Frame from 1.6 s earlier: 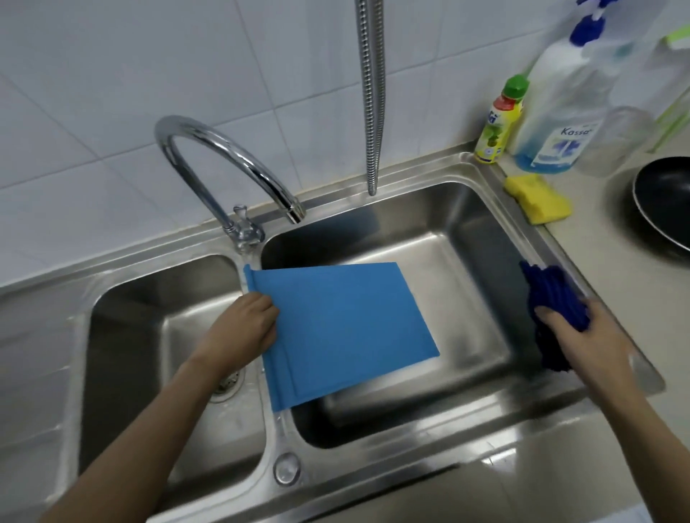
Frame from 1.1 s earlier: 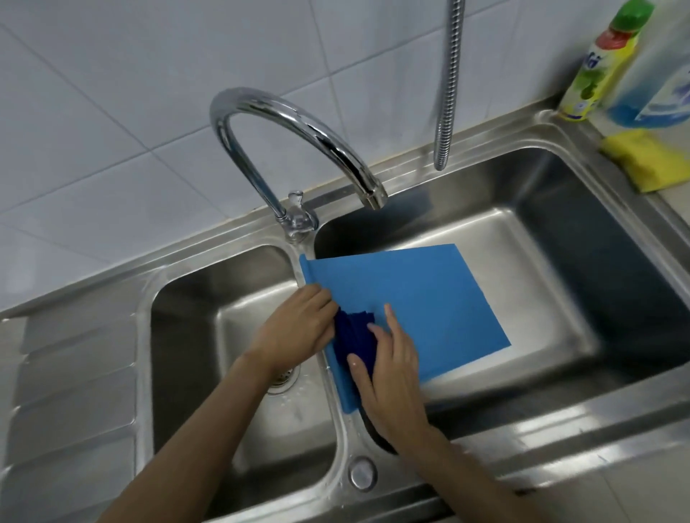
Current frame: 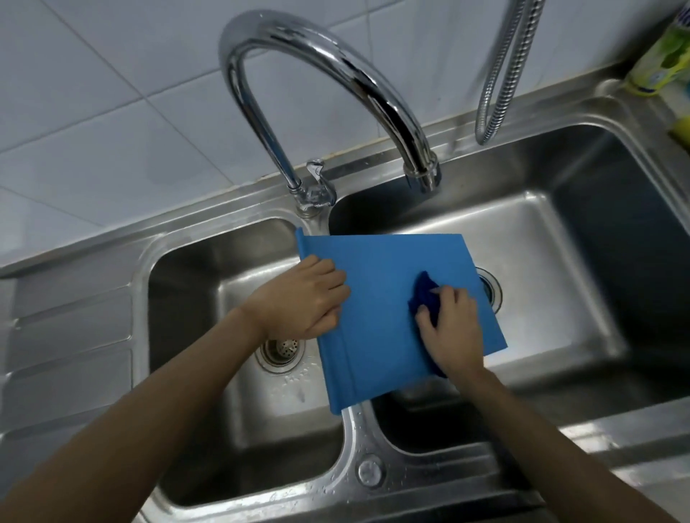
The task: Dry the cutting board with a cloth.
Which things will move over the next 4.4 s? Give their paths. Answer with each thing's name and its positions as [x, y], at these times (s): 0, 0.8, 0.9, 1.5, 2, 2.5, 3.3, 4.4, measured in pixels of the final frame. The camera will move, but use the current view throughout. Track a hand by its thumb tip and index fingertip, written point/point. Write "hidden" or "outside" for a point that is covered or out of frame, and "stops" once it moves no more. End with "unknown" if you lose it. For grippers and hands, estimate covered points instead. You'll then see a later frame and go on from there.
blue cutting board: [394, 313] [403, 303] [405, 303] [409, 305] [419, 305] [417, 305] [421, 306] [579, 262]
dark blue cloth: [425, 307] [489, 287] [484, 288] [415, 235] [357, 244] [420, 324] [421, 305] [657, 420]
left hand: [339, 302]/[325, 303] [345, 297]/[335, 300] [347, 296]/[335, 301] [352, 298]/[342, 303] [356, 297]/[346, 301] [359, 297]/[349, 303] [348, 344]/[341, 311] [562, 280]/[550, 246]
right hand: [424, 307]/[437, 296] [490, 274]/[498, 262] [485, 276]/[494, 266] [422, 231]/[421, 222] [362, 249]/[363, 230] [426, 347]/[417, 318] [423, 317]/[423, 293] [687, 381]/[673, 363]

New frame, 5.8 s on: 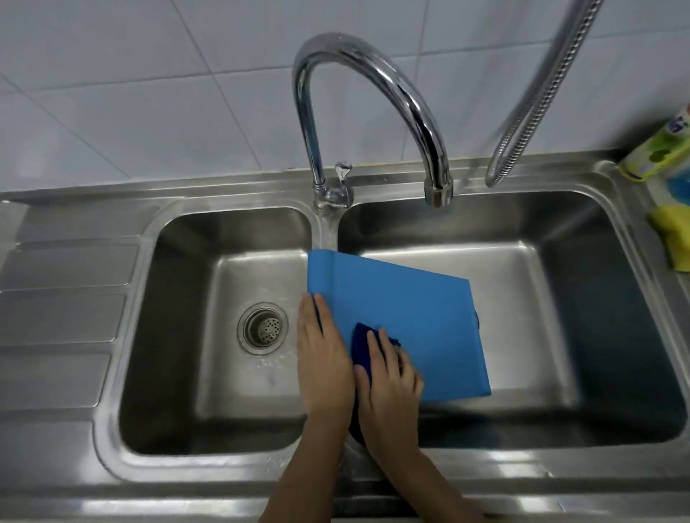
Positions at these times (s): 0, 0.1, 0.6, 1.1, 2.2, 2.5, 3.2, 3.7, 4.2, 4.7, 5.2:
blue cutting board: [397, 327] [395, 324] [395, 325] [399, 326] [404, 318] [395, 321] [403, 337] [401, 335] [407, 332] [427, 334] [591, 391]
dark blue cloth: [364, 347] [368, 348] [447, 346] [373, 337] [358, 283] [457, 308] [517, 387] outside outside stops
left hand: [341, 339]/[316, 299] [336, 337]/[314, 299] [326, 331]/[314, 298] [335, 327]/[317, 295] [333, 328]/[318, 295] [332, 330]/[318, 295] [335, 323]/[319, 292] [336, 326]/[319, 297] [340, 325]/[317, 288] [334, 352]/[358, 310] [571, 347]/[541, 327]
right hand: [360, 360]/[368, 339] [365, 360]/[375, 332] [444, 341]/[462, 326] [369, 353]/[384, 324] [363, 291]/[360, 268] [459, 296]/[466, 285] [519, 381]/[515, 352] outside [388, 409]/[395, 335] [429, 392]/[425, 347] [609, 374]/[644, 363]

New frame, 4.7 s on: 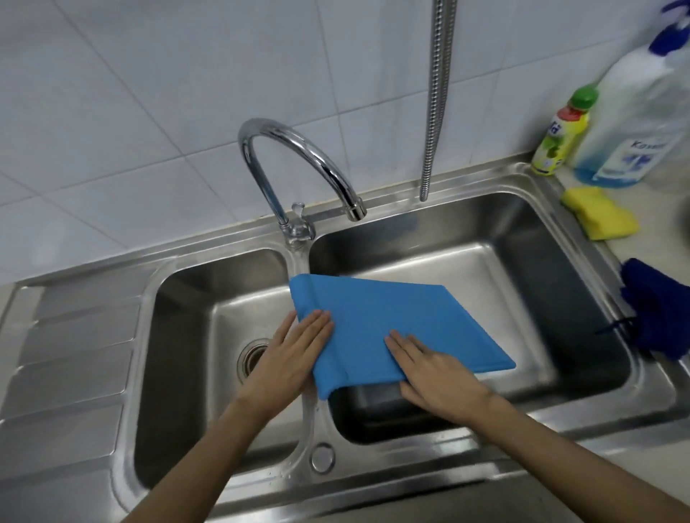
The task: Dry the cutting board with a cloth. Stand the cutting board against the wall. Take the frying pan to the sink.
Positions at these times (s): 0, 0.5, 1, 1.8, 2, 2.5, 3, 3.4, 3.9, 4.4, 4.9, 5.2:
blue cutting board: [394, 331] [474, 328] outside hidden hidden outside outside outside outside outside [663, 119] [663, 119]
left hand: [317, 362]/[330, 321] [444, 296]/[430, 289] outside/[664, 210] unknown
right hand: [403, 381]/[396, 344] [543, 333]/[577, 321] outside unknown

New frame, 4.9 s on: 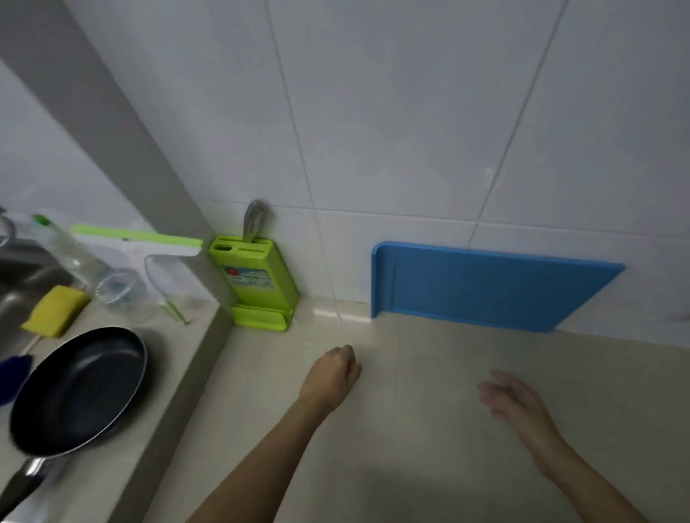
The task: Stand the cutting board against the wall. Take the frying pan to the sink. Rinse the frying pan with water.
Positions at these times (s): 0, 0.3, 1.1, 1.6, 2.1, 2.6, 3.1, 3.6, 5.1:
black frying pan: [79, 393] [79, 393] [79, 393] [79, 393] [19, 387] outside outside outside outside
left hand: [357, 362]/[347, 368] [280, 435]/[273, 437] outside outside outside outside outside outside outside
right hand: [490, 396]/[486, 375] [365, 423]/[357, 417] [120, 416]/[128, 421] [121, 421]/[107, 445] [62, 419]/[48, 444] outside outside outside outside

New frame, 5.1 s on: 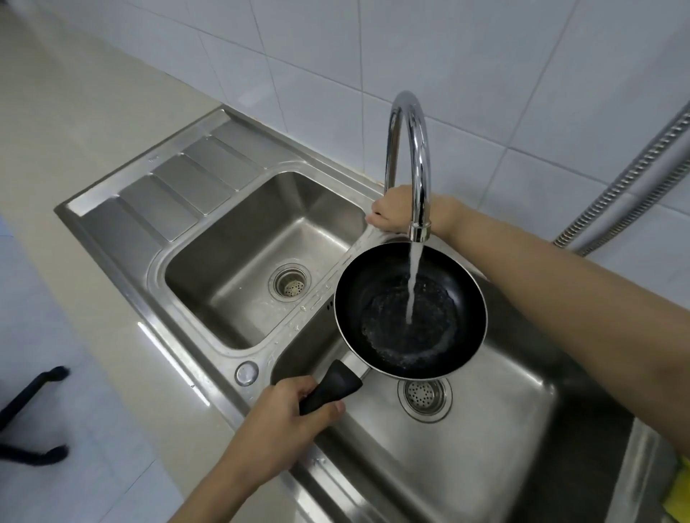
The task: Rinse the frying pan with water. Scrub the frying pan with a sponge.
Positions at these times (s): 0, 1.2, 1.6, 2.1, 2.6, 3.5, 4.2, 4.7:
black frying pan: [410, 311] [425, 373] [446, 408] [462, 444] [411, 419] [406, 424] [414, 438] [390, 411]
yellow sponge: [679, 494] outside [684, 474] [409, 412] [435, 388] [378, 358] [411, 330] [366, 332]
chrome faucet handle: [388, 212] [400, 204] stops
left hand: [344, 399]/[310, 415] [344, 455]/[318, 467] [354, 486]/[323, 494] [352, 490]/[322, 520] [329, 491]/[315, 513] [329, 492]/[321, 502] [324, 494]/[309, 512] [305, 473]/[295, 485]
right hand: [383, 223]/[394, 223] [658, 509]/outside [641, 494]/outside [410, 474]/[419, 418] [439, 422]/[451, 388] [366, 389]/[373, 373] [401, 359]/[416, 345] [350, 362]/[356, 360]

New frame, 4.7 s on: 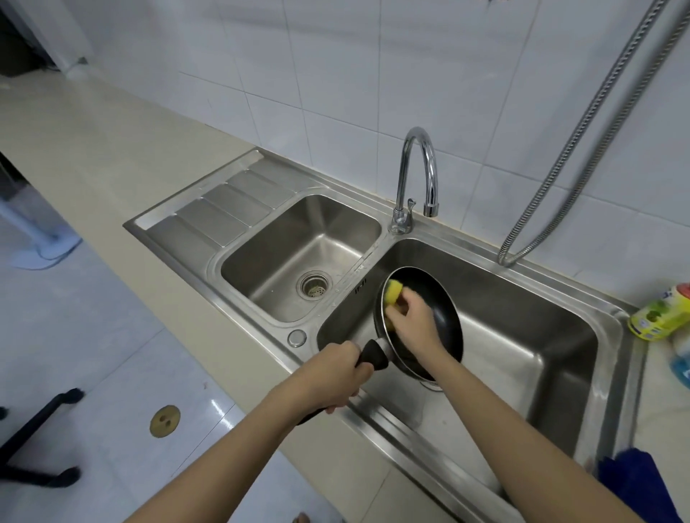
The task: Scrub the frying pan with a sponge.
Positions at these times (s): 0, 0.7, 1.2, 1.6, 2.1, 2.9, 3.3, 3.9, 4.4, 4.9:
black frying pan: [420, 325] [427, 324] [410, 298] [421, 292] [428, 298] [446, 310] [428, 294] [442, 315] [429, 313] [474, 339]
yellow sponge: [394, 293] [407, 286] [402, 314] [452, 307] [456, 251] [430, 246] [474, 328] [483, 294] [473, 321] [459, 305]
left hand: [367, 363]/[360, 375] [373, 362]/[364, 375] [372, 361]/[362, 341] [381, 352]/[389, 361] [382, 351]/[370, 373] [394, 344]/[388, 374] [400, 339]/[396, 367] [384, 371]/[364, 383] [388, 368]/[378, 377] [386, 372]/[375, 372]
right hand: [385, 310]/[389, 309] [403, 301]/[408, 297] [416, 321]/[411, 325] [448, 317]/[453, 303] [456, 262]/[460, 240] [440, 254]/[432, 242] [464, 333]/[474, 319] [477, 273]/[467, 280] [467, 328]/[482, 307] [463, 327]/[460, 310]

